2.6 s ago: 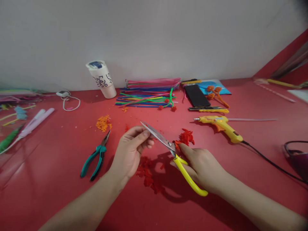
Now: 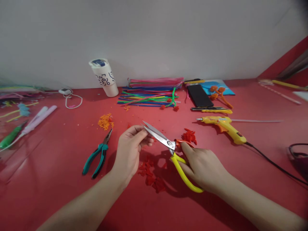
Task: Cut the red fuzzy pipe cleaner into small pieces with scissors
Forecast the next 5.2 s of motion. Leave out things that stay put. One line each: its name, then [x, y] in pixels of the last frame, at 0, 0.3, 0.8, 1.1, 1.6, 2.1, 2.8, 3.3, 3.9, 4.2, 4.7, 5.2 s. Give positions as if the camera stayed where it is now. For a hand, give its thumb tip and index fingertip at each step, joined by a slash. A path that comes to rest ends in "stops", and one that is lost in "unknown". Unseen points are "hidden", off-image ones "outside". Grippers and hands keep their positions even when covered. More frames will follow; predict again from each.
yellow-handled scissors: [173, 151] [173, 151] [184, 143] [198, 136] [194, 137] [192, 137] [188, 142] [193, 127] [186, 134] [182, 144] [183, 145] [177, 151]
short red pipe cleaner piece: [147, 130] [147, 129] [159, 134] [178, 153] [178, 154] [177, 154] [177, 155] hidden hidden hidden hidden hidden
short red pipe cleaner piece: hidden hidden hidden hidden hidden hidden hidden [165, 165] [171, 158] [173, 154] [174, 153] [151, 129]
left hand: [148, 132]/[147, 132] [148, 131]/[148, 132] [160, 138]/[159, 140] [179, 156]/[178, 160] [179, 154]/[178, 158] [176, 154]/[175, 157] [178, 157]/[175, 162] [152, 140]/[154, 140] [164, 161]/[165, 166] [175, 155]/[172, 158] [175, 157]/[175, 158] [153, 132]/[152, 132]
right hand: [175, 157]/[182, 155] [175, 158]/[183, 157] [179, 152]/[186, 158] [181, 148]/[179, 150] [179, 151]/[183, 153] [179, 150]/[183, 153] [181, 157]/[181, 157] [198, 137]/[203, 140] [188, 143]/[195, 144] [177, 157]/[181, 157] [178, 156]/[183, 158] [176, 157]/[184, 155]

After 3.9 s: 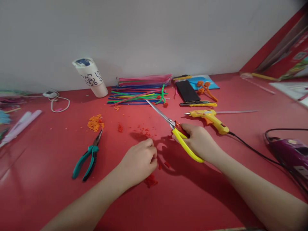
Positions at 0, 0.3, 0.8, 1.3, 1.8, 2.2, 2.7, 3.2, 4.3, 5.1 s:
yellow-handled scissors: [174, 129] [170, 138] [171, 140] [167, 146] [166, 147] [166, 146] [166, 146] [165, 145] [174, 137] [165, 147]
short red pipe cleaner piece: [160, 153] [162, 149] [163, 148] [139, 127] [137, 125] [137, 125] [136, 125] [136, 126] [163, 148] [136, 126]
left hand: [154, 157]/[155, 162] [163, 150]/[161, 153] [164, 151]/[163, 153] [141, 130]/[139, 130] [138, 129]/[138, 129] [139, 129]/[139, 130] [139, 128]/[138, 128] [138, 128]/[139, 128] [164, 153]/[163, 153] [138, 130]/[138, 129]
right hand: [176, 137]/[183, 138] [164, 152]/[169, 151] [166, 150]/[171, 152] [165, 152]/[173, 149] [165, 151]/[172, 146] [166, 152]/[172, 145] [166, 151]/[172, 147] [165, 150]/[176, 152] [166, 149]/[172, 151] [165, 153]/[173, 149]

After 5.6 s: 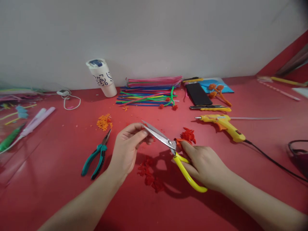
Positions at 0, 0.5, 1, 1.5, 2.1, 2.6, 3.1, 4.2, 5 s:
yellow-handled scissors: [175, 151] [175, 151] [186, 140] [187, 139] [178, 146] [175, 151] [174, 150] [177, 147] [184, 149]
short red pipe cleaner piece: [145, 127] [145, 128] [166, 142] [175, 156] [157, 134] [145, 127] [145, 127] [150, 128] [174, 155]
left hand: [148, 132]/[148, 131] [148, 132]/[148, 129] [166, 146]/[166, 146] [172, 150]/[173, 160] [160, 139]/[157, 137] [147, 132]/[147, 131] [147, 132]/[146, 132] [150, 132]/[150, 132] [178, 159]/[176, 159]
right hand: [174, 157]/[183, 156] [174, 157]/[182, 155] [176, 149]/[180, 153] [179, 155]/[182, 156] [174, 157]/[186, 155] [175, 158]/[182, 155] [175, 158]/[183, 153] [175, 155]/[188, 157] [178, 156]/[182, 159]

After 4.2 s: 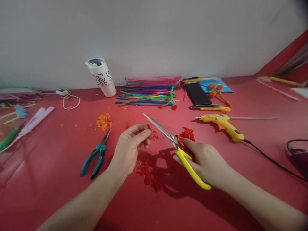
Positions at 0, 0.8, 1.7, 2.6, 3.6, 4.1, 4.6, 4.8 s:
yellow-handled scissors: [177, 147] [183, 148] [174, 150] [173, 150] [194, 135] [190, 143] [193, 141] [200, 125]
short red pipe cleaner piece: [149, 128] [174, 155] [144, 126] [143, 126] [176, 153] [176, 158] [177, 154] hidden
left hand: [150, 131]/[149, 132] [178, 159]/[176, 159] [146, 130]/[146, 130] [146, 130]/[146, 128] [175, 156]/[174, 157] [175, 158]/[174, 159] [175, 157]/[172, 162] [162, 141]/[159, 152]
right hand: [175, 155]/[187, 156] [177, 155]/[181, 158] [173, 157]/[184, 156] [173, 157]/[182, 154] [178, 148]/[178, 150] [180, 156]/[182, 159] [183, 149]/[184, 152] [193, 135]/[197, 140]

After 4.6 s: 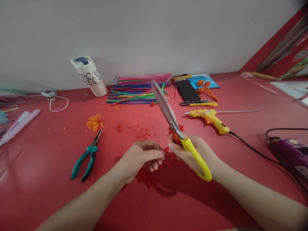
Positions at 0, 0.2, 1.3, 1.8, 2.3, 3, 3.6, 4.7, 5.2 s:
yellow-handled scissors: [181, 137] [188, 120] [171, 128] [161, 130] [158, 131] [162, 141] [167, 145] [164, 147] [164, 147]
short red pipe cleaner piece: hidden [160, 166] hidden [153, 141] [153, 139] [137, 128] [137, 128] [133, 127] [133, 127]
left hand: [164, 153]/[162, 158] [152, 139]/[149, 149] [152, 149]/[151, 150] [152, 143]/[146, 139] [155, 143]/[153, 143] [138, 130]/[137, 132] [136, 130]/[135, 132] stops
right hand: [172, 144]/[173, 148] [182, 130]/[186, 135] [171, 136]/[174, 140] [157, 141]/[160, 144] [154, 141]/[159, 142] [161, 146]/[169, 144] [165, 148]/[174, 145] [165, 151]/[174, 148] [165, 151]/[174, 149]

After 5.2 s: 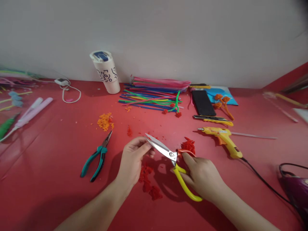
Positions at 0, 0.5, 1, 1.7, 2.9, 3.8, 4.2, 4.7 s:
yellow-handled scissors: [174, 162] [174, 161] [183, 156] [189, 147] [177, 158] [174, 161] stops
short red pipe cleaner piece: [149, 140] [148, 139] [156, 143] [169, 156] [154, 141] [147, 138] stops
left hand: [151, 143]/[151, 145] [151, 143]/[151, 144] [156, 146]/[155, 148] [169, 159]/[169, 162] [155, 145]/[153, 145] [150, 142]/[149, 143] stops
right hand: [175, 167]/[183, 165] [177, 167]/[185, 167] [180, 159]/[187, 164] [177, 155]/[175, 155] [178, 164]/[185, 162] [174, 166]/[183, 163] [175, 166]/[184, 164] [175, 166]/[184, 166]

